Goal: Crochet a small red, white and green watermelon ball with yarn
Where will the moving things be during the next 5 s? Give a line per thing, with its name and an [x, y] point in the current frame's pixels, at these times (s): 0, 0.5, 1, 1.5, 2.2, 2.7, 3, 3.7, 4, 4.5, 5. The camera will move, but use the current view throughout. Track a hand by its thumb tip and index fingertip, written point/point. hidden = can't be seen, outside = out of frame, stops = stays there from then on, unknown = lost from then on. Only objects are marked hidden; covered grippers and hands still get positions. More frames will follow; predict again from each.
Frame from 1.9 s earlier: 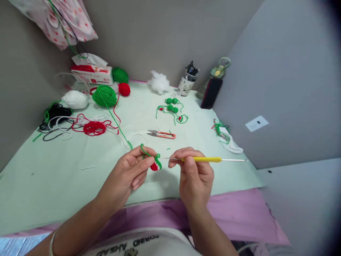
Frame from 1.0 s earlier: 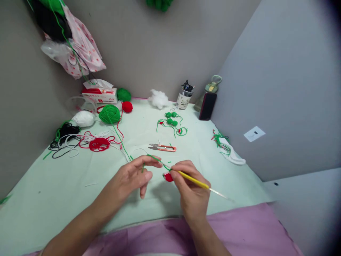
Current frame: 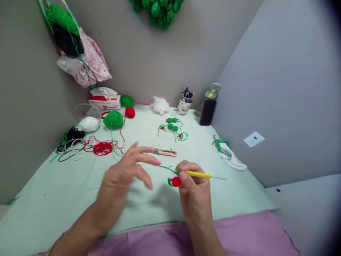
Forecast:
yellow-handled crochet hook: [197, 174] [190, 189] [189, 187] [197, 175] [198, 179] [197, 177] [191, 172] [199, 183] [190, 172] [173, 208] [184, 195]
small red, white and green crochet piece: [175, 181] [165, 177] [163, 176] [162, 178] [159, 174] [156, 171] [161, 175] [156, 171] [164, 178] stops
left hand: [135, 162]/[151, 186] [168, 175]/[168, 160] [163, 171]/[162, 158] [164, 174]/[163, 160] [162, 170]/[163, 157] [160, 169]/[162, 159] [163, 171]/[164, 161] [159, 168]/[160, 157] [164, 173]/[164, 158] [163, 174]/[161, 157] [164, 172]/[164, 160]
right hand: [179, 171]/[180, 170] [169, 176]/[166, 172] [171, 177]/[164, 172] [182, 172]/[173, 175] [179, 175]/[169, 174] [176, 172]/[168, 172] [175, 169]/[169, 170] [176, 175]/[167, 173] [176, 169]/[168, 172] [166, 184]/[157, 178] [166, 179]/[158, 173]

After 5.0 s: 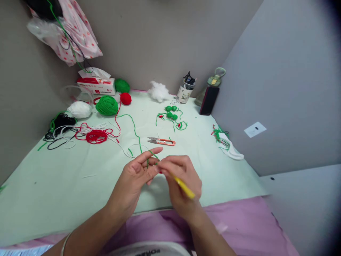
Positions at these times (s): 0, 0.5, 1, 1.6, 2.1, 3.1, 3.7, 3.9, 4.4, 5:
yellow-handled crochet hook: [185, 188] [192, 163] [191, 182] [198, 168] [200, 174] [198, 168] [196, 164] [204, 164] [200, 167] [197, 166]
small red, white and green crochet piece: [160, 171] [161, 167] [156, 164] [158, 167] [155, 164] [159, 166] [161, 169] [159, 168] [160, 169] [160, 171]
left hand: [163, 162]/[163, 149] [162, 162]/[163, 151] [157, 165]/[159, 152] [159, 163]/[159, 148] [159, 160]/[161, 151] [160, 165]/[160, 149] [164, 165]/[164, 158] stops
right hand: [165, 170]/[157, 164] [175, 159]/[167, 161] [171, 173]/[161, 170] [177, 165]/[168, 166] [175, 167]/[167, 164] [177, 163]/[168, 163] [178, 159]/[169, 160] [187, 159]/[178, 161] [182, 163]/[171, 166] [180, 164]/[170, 168]

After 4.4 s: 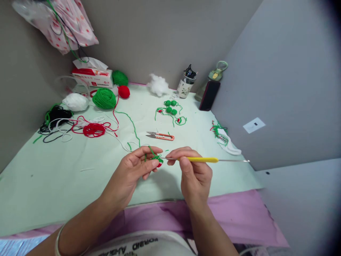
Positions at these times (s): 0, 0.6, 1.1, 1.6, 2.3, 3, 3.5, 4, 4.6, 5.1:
yellow-handled crochet hook: [200, 159] [197, 159] [193, 155] [191, 162] [189, 160] [195, 166] [195, 172] [194, 161] [195, 153] [174, 187]
left hand: [162, 158]/[162, 151] [162, 160]/[162, 150] [161, 164]/[155, 136] [163, 163]/[154, 135] [162, 160]/[162, 144] [158, 159]/[159, 146] [161, 160]/[159, 145] [161, 157]/[160, 142] [160, 160]/[165, 147] [162, 156]/[162, 144]
right hand: [182, 156]/[171, 158] [179, 157]/[169, 161] [177, 156]/[168, 161] [171, 161]/[162, 161] [172, 156]/[165, 157] [175, 161]/[166, 161] [170, 166]/[161, 164] [177, 156]/[168, 158] [186, 151]/[177, 156] [165, 164]/[156, 160]

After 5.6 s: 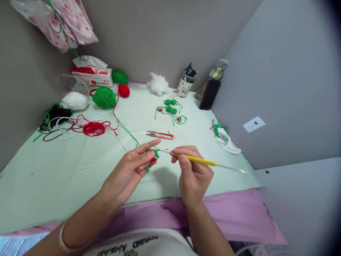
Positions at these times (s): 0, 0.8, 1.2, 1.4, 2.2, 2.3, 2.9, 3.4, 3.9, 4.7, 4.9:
yellow-handled crochet hook: [199, 161] [171, 183] [178, 177] [189, 156] [187, 156] [187, 158] [192, 164] [181, 184] [185, 167] [185, 159] [183, 158]
small red, white and green crochet piece: [154, 157] [155, 164] [158, 166] [159, 162] [158, 164] [157, 169] [149, 159] [150, 159] [158, 152] [154, 158] [154, 162]
left hand: [160, 152]/[161, 140] [159, 152]/[161, 141] [161, 153]/[160, 139] [161, 155]/[158, 137] [164, 156]/[163, 140] [165, 159]/[165, 144] [154, 145]/[153, 135] [154, 147]/[150, 133] [152, 148]/[154, 140] [154, 155]/[154, 143] [156, 160]/[153, 136]
right hand: [174, 155]/[166, 153] [164, 159]/[156, 154] [169, 157]/[160, 154] [173, 152]/[164, 153] [167, 151]/[161, 152] [169, 151]/[162, 150] [174, 159]/[166, 160] [162, 170]/[153, 165] [168, 158]/[165, 154] [167, 159]/[163, 158] [166, 159]/[162, 160]

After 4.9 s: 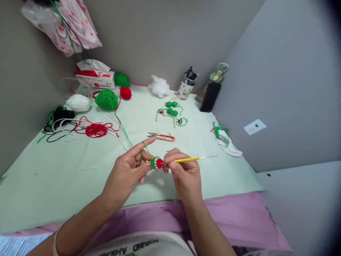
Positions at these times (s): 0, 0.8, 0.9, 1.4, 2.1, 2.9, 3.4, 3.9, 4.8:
yellow-handled crochet hook: [186, 160] [191, 158] [195, 157] [190, 163] [114, 137] hidden hidden [42, 105] [180, 112]
small red, white and green crochet piece: [157, 164] [156, 167] [155, 165] [165, 163] [103, 134] hidden hidden [32, 111] [158, 119]
orange thread snips: [162, 137] [162, 137] [162, 137] [162, 137] [162, 137] [159, 136] [129, 131] [129, 137] hidden
left hand: [159, 162]/[156, 139] [159, 162]/[164, 148] [157, 160]/[163, 147] [163, 158]/[164, 146] [109, 125]/[109, 109] unknown
right hand: [169, 162]/[165, 162] [183, 156]/[178, 161] [185, 155]/[180, 161] [173, 159]/[169, 159] [160, 144]/[154, 131] [164, 140]/[162, 140] [125, 135]/[120, 131] [122, 143]/[123, 123] [162, 115]/[158, 113]

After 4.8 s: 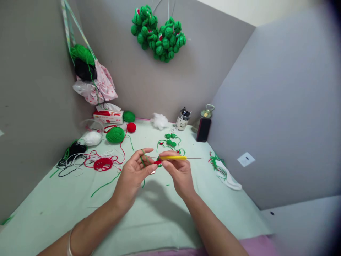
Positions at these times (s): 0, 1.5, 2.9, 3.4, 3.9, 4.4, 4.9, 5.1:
yellow-handled crochet hook: [174, 158] [179, 132] [174, 147] [173, 149] [180, 151] [191, 156] [188, 157] [186, 155]
small red, white and green crochet piece: [158, 163] [168, 133] [169, 152] [159, 149] [164, 150] [168, 153] [169, 146] [170, 144]
left hand: [160, 162]/[153, 150] [169, 129]/[169, 130] [119, 145]/[124, 139] [162, 149]/[159, 150] [164, 145]/[161, 145] [168, 151]/[164, 153] [172, 148]/[168, 149] [169, 142]/[170, 147]
right hand: [161, 161]/[158, 158] [169, 129]/[168, 128] [169, 147]/[172, 150] [161, 147]/[160, 148] [165, 148]/[167, 148] [171, 152]/[174, 152] [174, 149]/[171, 144] [173, 147]/[170, 143]

